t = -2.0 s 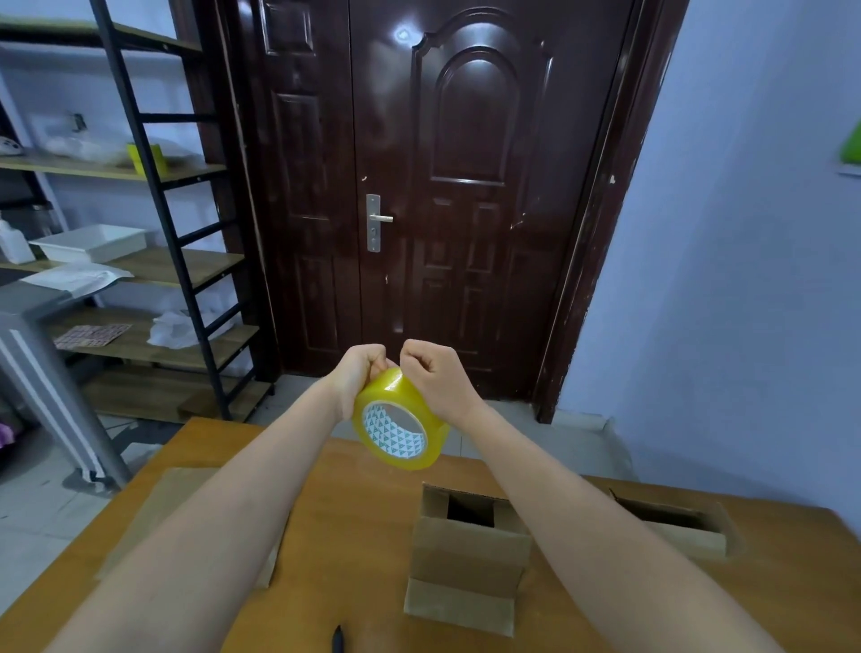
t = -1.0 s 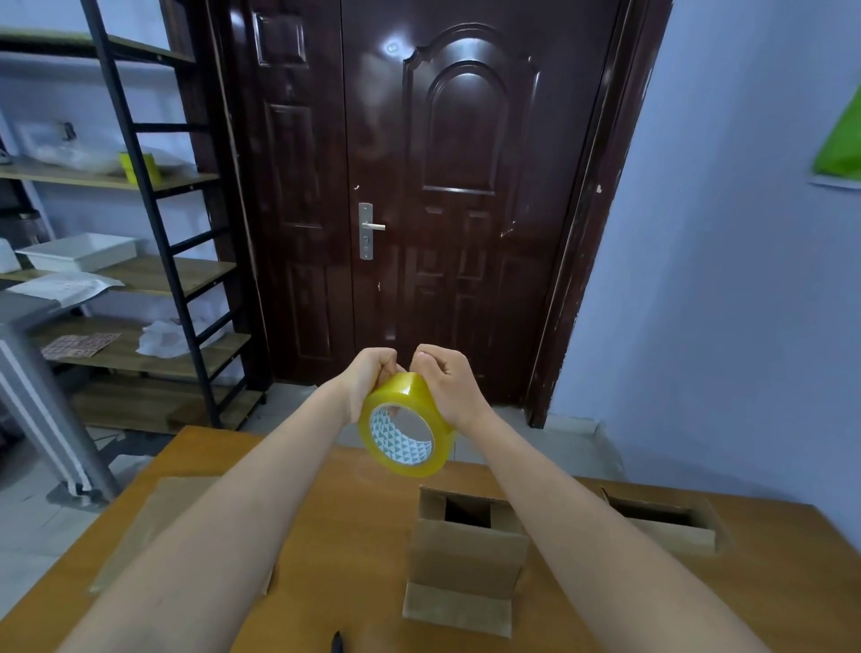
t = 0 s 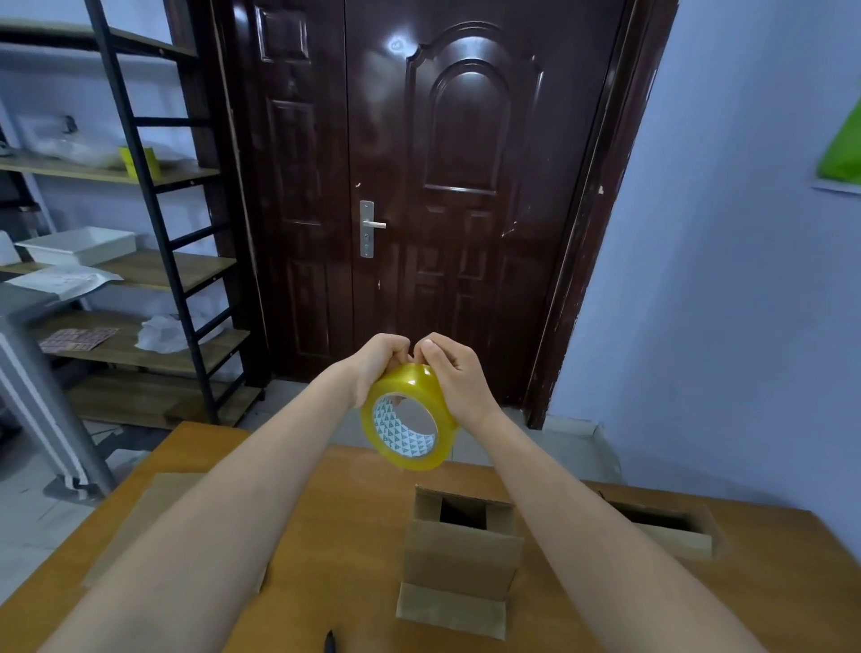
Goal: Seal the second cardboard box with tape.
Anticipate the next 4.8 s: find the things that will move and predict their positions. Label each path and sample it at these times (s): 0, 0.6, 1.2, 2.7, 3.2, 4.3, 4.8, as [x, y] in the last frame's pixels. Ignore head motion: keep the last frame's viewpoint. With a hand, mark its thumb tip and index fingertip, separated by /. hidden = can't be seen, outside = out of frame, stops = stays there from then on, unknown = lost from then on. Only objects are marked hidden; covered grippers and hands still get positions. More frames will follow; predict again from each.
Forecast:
yellow packing tape roll: [408, 417] [386, 406] [377, 415] [422, 426] [453, 424] [487, 448] [519, 461]
left hand: [405, 362]/[405, 371] [385, 352]/[387, 362] [384, 365]/[381, 359] [431, 369]/[411, 389] [437, 391]/[443, 397] [470, 385]/[476, 398] [461, 386]/[467, 397]
right hand: [423, 346]/[418, 369] [415, 357]/[398, 354] [411, 364]/[408, 371] [426, 363]/[419, 369] [460, 328]/[454, 334] [488, 418]/[482, 405] [500, 438]/[512, 457]

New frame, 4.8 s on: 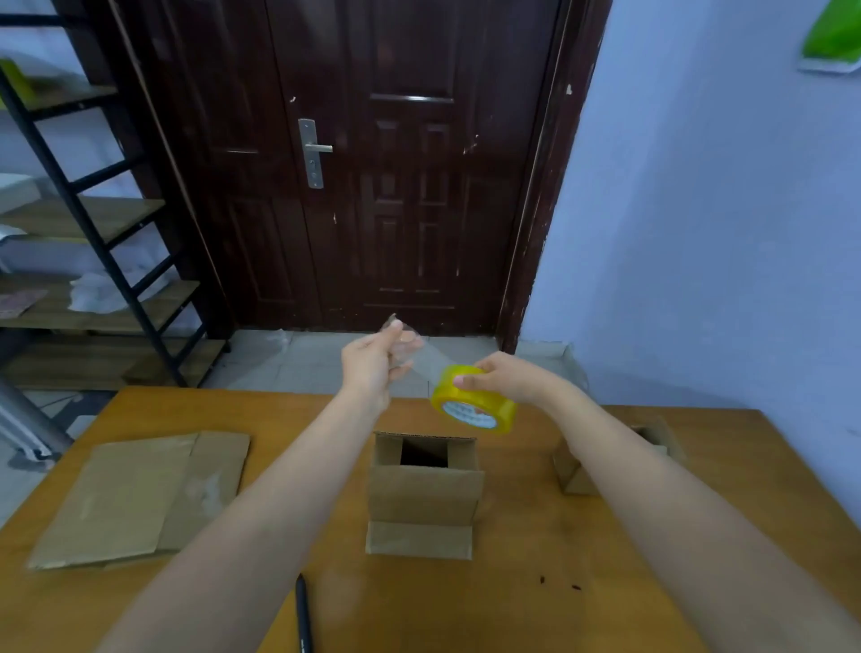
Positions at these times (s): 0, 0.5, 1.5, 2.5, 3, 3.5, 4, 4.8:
yellow packing tape roll: [472, 400] [517, 469] [479, 511] [507, 473] [502, 457] [524, 455] [507, 474] [518, 455]
left hand: [404, 327]/[411, 339] [392, 394]/[406, 404] [395, 414]/[408, 427] [394, 440]/[405, 444] [386, 440]/[396, 442] [381, 441]/[390, 445] [365, 447]/[377, 449] [368, 441]/[383, 451]
right hand: [450, 379]/[465, 396] [468, 423]/[489, 432] [433, 464]/[443, 473] [457, 450]/[485, 435] [460, 429]/[486, 421] [483, 437]/[505, 422] [465, 458]/[473, 450] [474, 443]/[473, 442]

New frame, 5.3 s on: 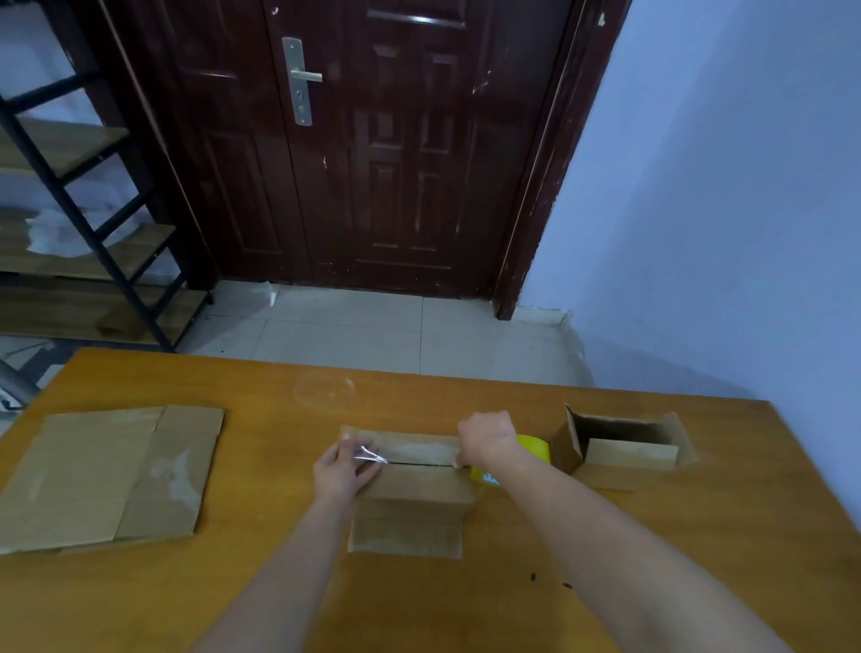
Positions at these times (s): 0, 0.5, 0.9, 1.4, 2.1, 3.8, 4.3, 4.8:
left hand: [348, 437]/[368, 444] [351, 435]/[364, 443] [351, 440]/[364, 455] [348, 443]/[352, 456] [354, 449]/[355, 470] [446, 493]/[444, 463] [307, 598]/[258, 595] [296, 598]/[279, 606]
right hand: [458, 454]/[469, 436] [464, 446]/[465, 436] [466, 444]/[467, 434] [464, 448]/[464, 433] [465, 446]/[464, 432] [466, 439]/[461, 433] [469, 441]/[462, 436] [470, 446]/[465, 440]

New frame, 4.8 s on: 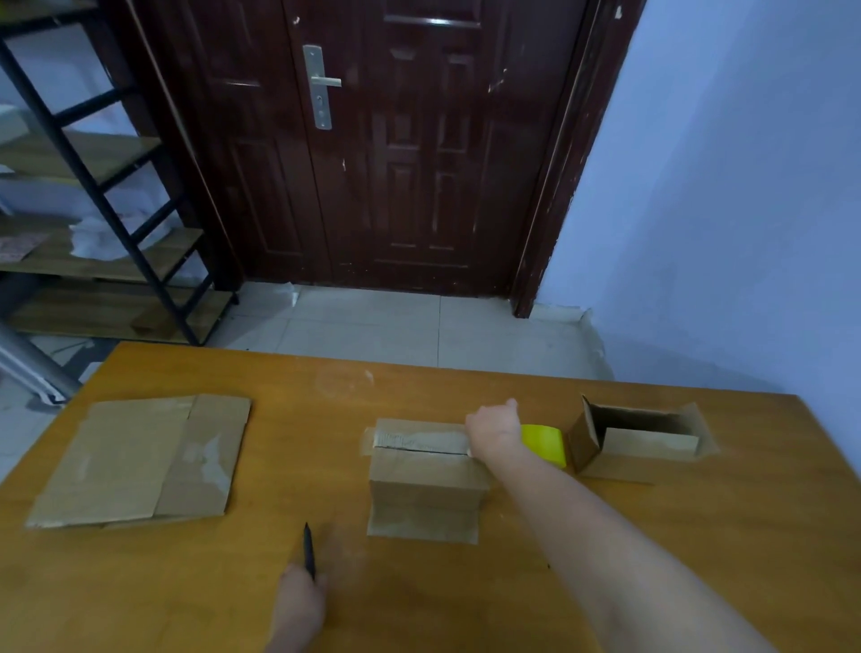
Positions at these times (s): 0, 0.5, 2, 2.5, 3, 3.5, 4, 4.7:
yellow packing tape roll: [541, 446] [541, 443] [536, 453] [536, 453] [520, 458] [535, 483] [529, 467] [535, 476]
black utility knife: [309, 559] [314, 546] [445, 429] [448, 415] [519, 413] [519, 428] [525, 410] [524, 461]
left hand: [319, 577]/[304, 584] [320, 563]/[309, 569] [447, 426]/[450, 432] [447, 423]/[456, 422] [468, 471]/[478, 448] [469, 472]/[479, 447] [470, 473]/[480, 446] [482, 491]/[479, 448]
right hand: [486, 434]/[482, 428] [480, 435]/[480, 426] [471, 422]/[476, 409] [459, 431]/[449, 429] [501, 442]/[520, 429] [502, 452]/[528, 446] [518, 419]/[531, 429] [527, 464]/[537, 484]

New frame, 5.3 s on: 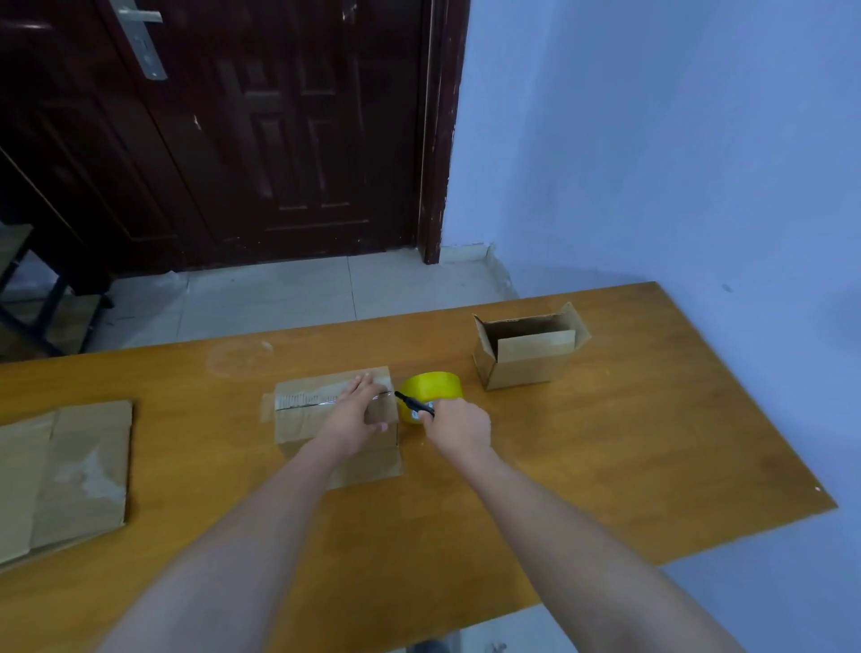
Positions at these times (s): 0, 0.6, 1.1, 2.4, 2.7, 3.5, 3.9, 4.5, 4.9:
yellow packing tape roll: [430, 394] [430, 394] [430, 394] [415, 398] [418, 397] [373, 482] [299, 553] [163, 586] [152, 584]
small brown cardboard box: [338, 423] [338, 423] [338, 423] [299, 414] stops
black utility knife: [420, 407] [433, 392] [428, 388] [404, 364] [414, 363] [407, 427] [362, 470] [368, 487] [372, 493]
left hand: [384, 423]/[386, 386] [384, 423]/[384, 385] [375, 425]/[377, 385] [339, 412]/[344, 372] [339, 410]/[337, 372] [357, 513]/[332, 460] [291, 551]/[269, 513] [160, 548]/[176, 523] [144, 546]/[156, 515]
right hand: [425, 404]/[440, 416] [439, 389]/[458, 409] [437, 405]/[439, 403] [400, 385]/[419, 373] [413, 382]/[426, 375] [388, 456]/[404, 441] [341, 500]/[350, 486] [378, 499]/[378, 500] [383, 499]/[384, 490]

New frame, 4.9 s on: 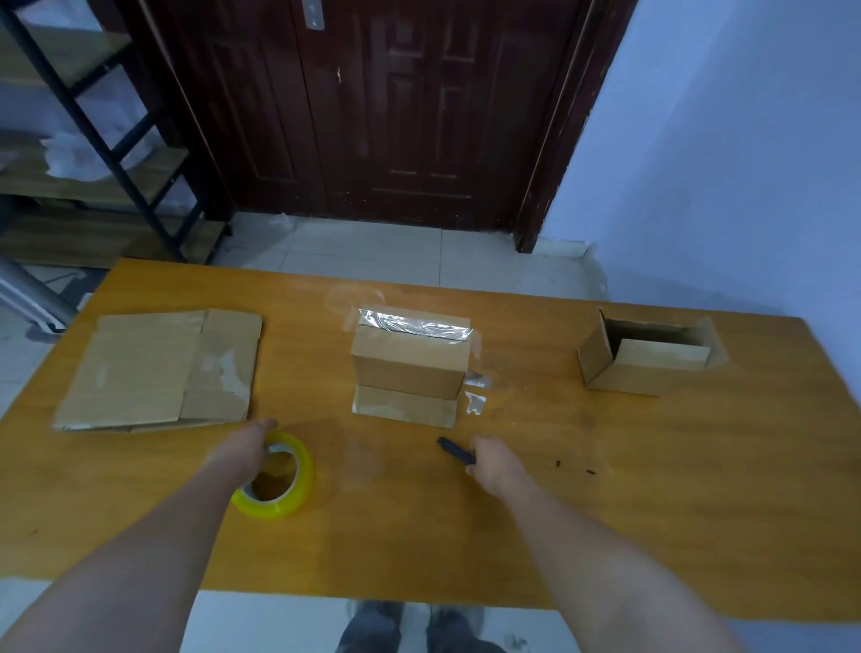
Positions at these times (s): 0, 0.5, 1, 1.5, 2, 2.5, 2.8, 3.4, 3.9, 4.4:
yellow packing tape roll: [273, 475] [268, 446] stops
left hand: [262, 442]/[272, 419] [318, 371]/[318, 353] [384, 323]/[378, 306] [378, 348]/[373, 343] [384, 346]/[368, 333] [378, 344]/[366, 337] [379, 344]/[371, 346] [382, 329]/[366, 360] [359, 330]/[360, 353] [344, 321]/[348, 339]
right hand: [471, 464]/[471, 456] [474, 438]/[478, 429] [461, 327]/[461, 317] [473, 361]/[466, 344] [456, 355]/[462, 343] [458, 349]/[455, 348] [458, 347]/[460, 355] [443, 335]/[451, 361] [465, 342]/[464, 364] [479, 340]/[480, 347]

